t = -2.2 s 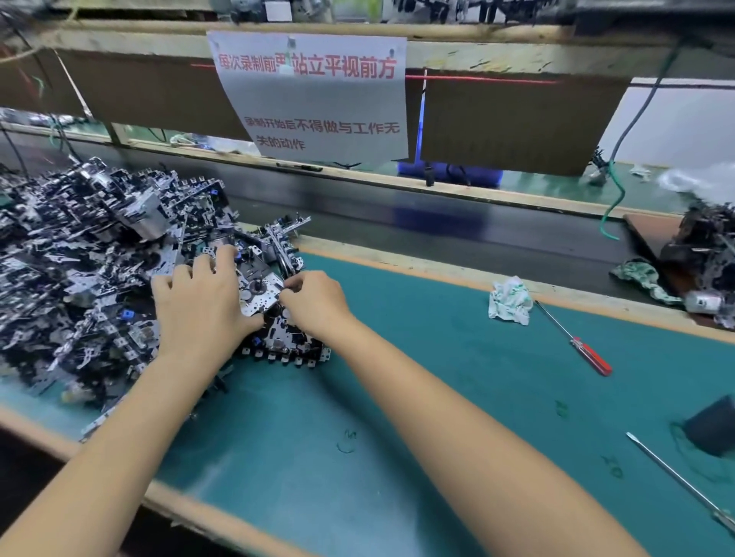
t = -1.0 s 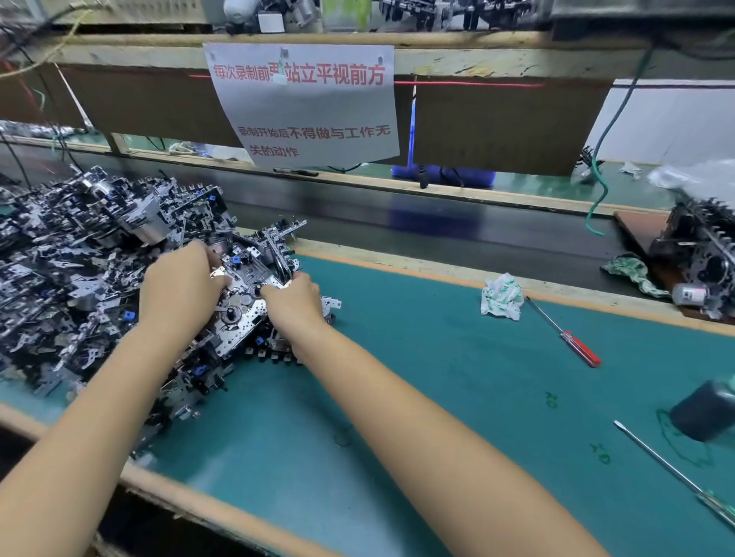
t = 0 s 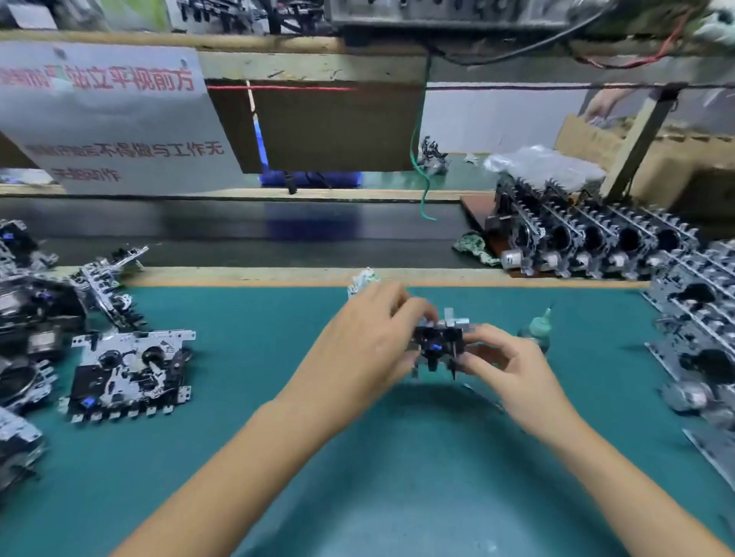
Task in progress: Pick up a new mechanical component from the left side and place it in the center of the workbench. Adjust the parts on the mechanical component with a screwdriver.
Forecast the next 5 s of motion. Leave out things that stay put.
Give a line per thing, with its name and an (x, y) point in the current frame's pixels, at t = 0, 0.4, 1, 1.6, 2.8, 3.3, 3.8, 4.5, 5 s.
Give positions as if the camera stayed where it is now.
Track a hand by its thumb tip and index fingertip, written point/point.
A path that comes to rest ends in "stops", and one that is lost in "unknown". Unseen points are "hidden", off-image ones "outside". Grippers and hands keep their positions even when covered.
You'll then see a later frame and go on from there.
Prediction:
metal cassette mechanism with motor: (434, 342) (457, 414) (455, 434) (458, 434) (438, 409) (408, 402) (409, 409) stops
green-handled screwdriver: (487, 399) (487, 399) (487, 399) (487, 399) (487, 399) (487, 399) (516, 419) (504, 451) (506, 455)
left hand: (403, 345)/(419, 320) (480, 431)/(482, 431) (445, 506)/(452, 367) (443, 495)/(453, 366) (387, 364)/(471, 397) (367, 341)/(441, 372) (368, 347)/(440, 383) (376, 347)/(440, 385) (381, 349)/(439, 388)
right hand: (453, 358)/(442, 347) (503, 420)/(462, 379) (514, 409)/(483, 390) (512, 413)/(479, 396) (484, 434)/(421, 430) (513, 343)/(521, 364) (469, 385)/(479, 404) (438, 413)/(462, 464) (437, 414)/(479, 478)

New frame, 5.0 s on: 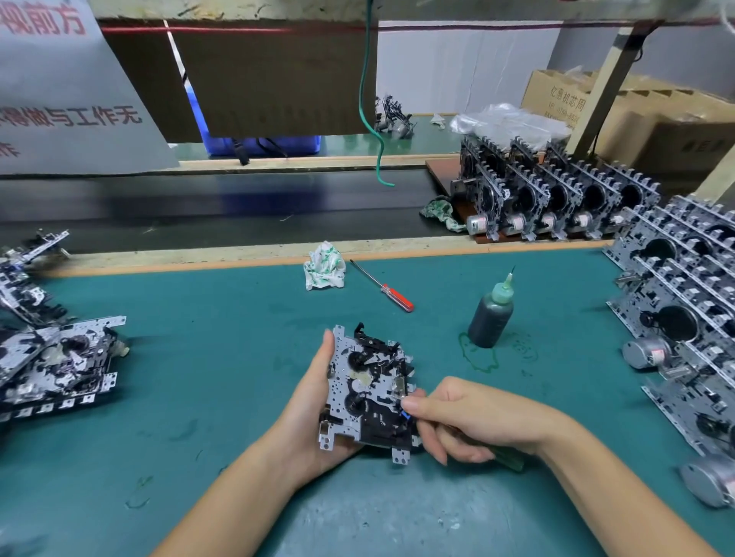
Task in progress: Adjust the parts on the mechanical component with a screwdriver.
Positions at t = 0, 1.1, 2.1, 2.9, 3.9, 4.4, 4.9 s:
green-handled screwdriver: (465, 432) (466, 425) (489, 404) (471, 421) (481, 435) (472, 372) (462, 397)
left hand: (336, 329)/(400, 365) (338, 328)/(397, 362) (314, 322)/(401, 367) (341, 339)/(412, 369) (344, 340)/(412, 374) (342, 340)/(407, 369) (347, 343)/(409, 369)
right hand: (396, 394)/(439, 457) (400, 387)/(446, 449) (443, 347)/(453, 390) (417, 381)/(450, 435) (407, 400)/(471, 443) (451, 340)/(430, 345) (482, 333)/(507, 314)

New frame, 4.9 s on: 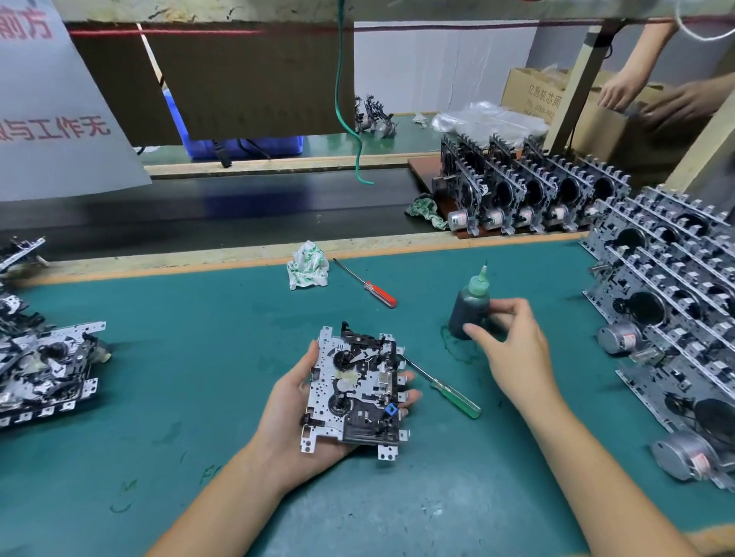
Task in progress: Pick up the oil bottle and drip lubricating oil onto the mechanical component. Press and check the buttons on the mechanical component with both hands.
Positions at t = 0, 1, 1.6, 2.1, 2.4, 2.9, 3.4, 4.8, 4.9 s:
metal cassette mechanism with motor: (355, 390) (355, 390) (355, 390) (355, 391) (360, 394) (362, 393) (362, 419) (382, 410) (385, 406)
dark oil bottle with green nozzle: (470, 309) (488, 313) (463, 325) (463, 326) (470, 302) (451, 319) (457, 318) stops
left hand: (329, 340)/(391, 362) (328, 340)/(393, 362) (331, 338)/(394, 359) (329, 339)/(391, 361) (322, 337)/(393, 365) (323, 329)/(400, 361) (356, 332)/(399, 373) (377, 482)/(306, 474) (368, 476)/(307, 474)
right hand: (462, 325)/(486, 306) (496, 284)/(472, 302) (451, 304)/(459, 333) (452, 304)/(455, 328) (470, 297)/(484, 293) (437, 329)/(450, 300) (441, 417)/(418, 363) (408, 448)/(454, 435) (411, 442)/(459, 432)

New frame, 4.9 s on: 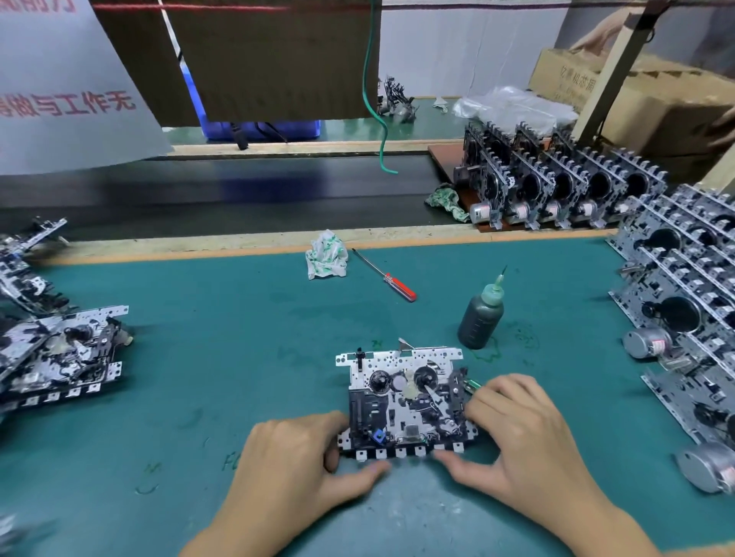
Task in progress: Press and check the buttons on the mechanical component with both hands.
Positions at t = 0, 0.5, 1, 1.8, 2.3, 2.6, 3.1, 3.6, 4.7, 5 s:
left hand: (389, 473)/(328, 466) (410, 482)/(327, 463) (390, 444)/(322, 457) (411, 486)/(328, 461) (403, 479)/(327, 464) (396, 464)/(323, 467) (409, 508)/(325, 476) (390, 453)/(330, 437) (362, 376)/(340, 367) (367, 371)/(364, 370)
right hand: (432, 440)/(479, 432) (428, 444)/(476, 436) (425, 455)/(477, 437) (425, 457)/(478, 441) (428, 449)/(475, 441) (425, 456)/(474, 443) (427, 457)/(477, 439) (438, 434)/(484, 437) (429, 377)/(461, 374) (453, 336)/(468, 345)

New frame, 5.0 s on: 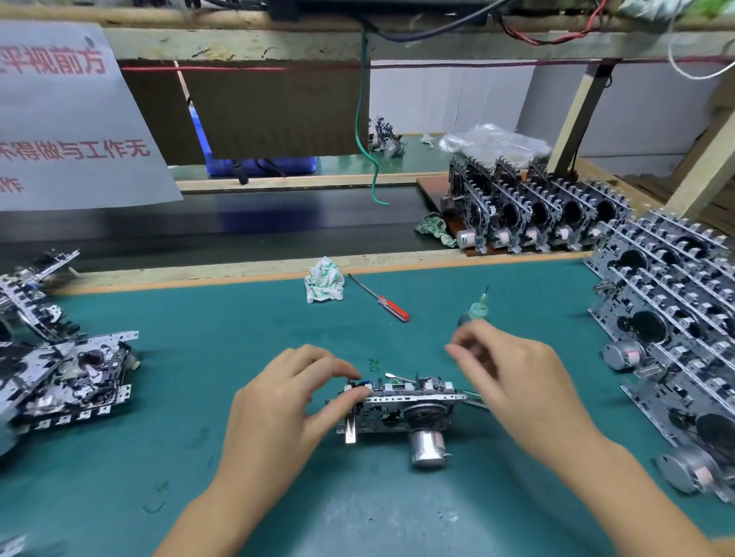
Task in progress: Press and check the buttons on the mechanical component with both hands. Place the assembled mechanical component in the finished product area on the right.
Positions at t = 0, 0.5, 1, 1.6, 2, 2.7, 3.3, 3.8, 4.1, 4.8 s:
metal cassette mechanism with motor: (402, 418) (410, 417) (410, 415) (410, 412) (410, 410) (412, 410) (411, 411) (402, 412) (492, 284) (583, 244)
left hand: (365, 381)/(362, 382) (423, 405)/(424, 376) (403, 383)/(410, 375) (396, 378)/(416, 375) (397, 377)/(415, 374) (398, 380)/(415, 374) (402, 382)/(417, 372) (387, 389)/(376, 392) (499, 230)/(473, 229) (573, 214)/(585, 202)
right hand: (442, 349)/(457, 358) (461, 420)/(448, 410) (416, 426)/(412, 380) (411, 423)/(412, 382) (439, 429)/(453, 414) (411, 419)/(412, 385) (428, 401)/(453, 389) (401, 386)/(430, 384) (502, 239)/(537, 256) (583, 217)/(613, 230)

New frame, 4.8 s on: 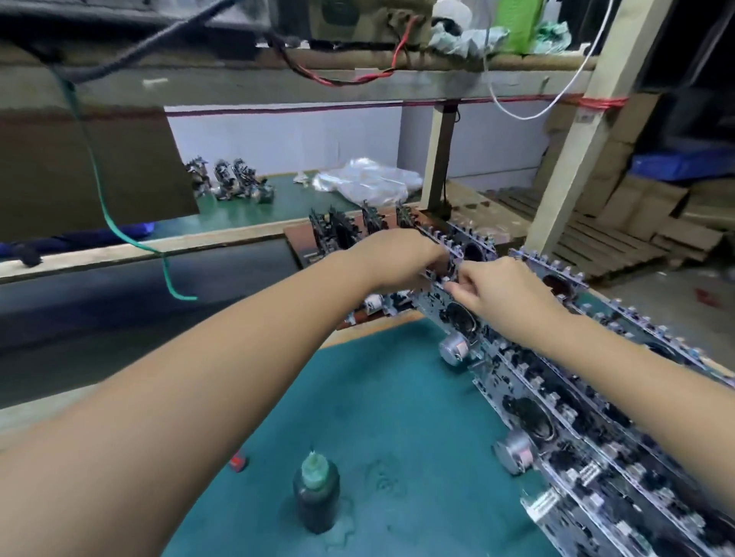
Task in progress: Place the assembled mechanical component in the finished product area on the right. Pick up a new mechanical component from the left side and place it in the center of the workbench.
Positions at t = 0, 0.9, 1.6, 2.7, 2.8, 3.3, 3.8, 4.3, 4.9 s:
metal cassette mechanism with motor: (450, 310) hidden hidden hidden hidden hidden hidden (454, 371) (454, 371)
green-handled screwdriver: outside outside outside outside outside outside outside outside (309, 546)
left hand: (434, 274)/(445, 257) (369, 338)/(363, 326) unknown
right hand: (444, 278)/(475, 294) (353, 307)/(385, 309) outside unknown

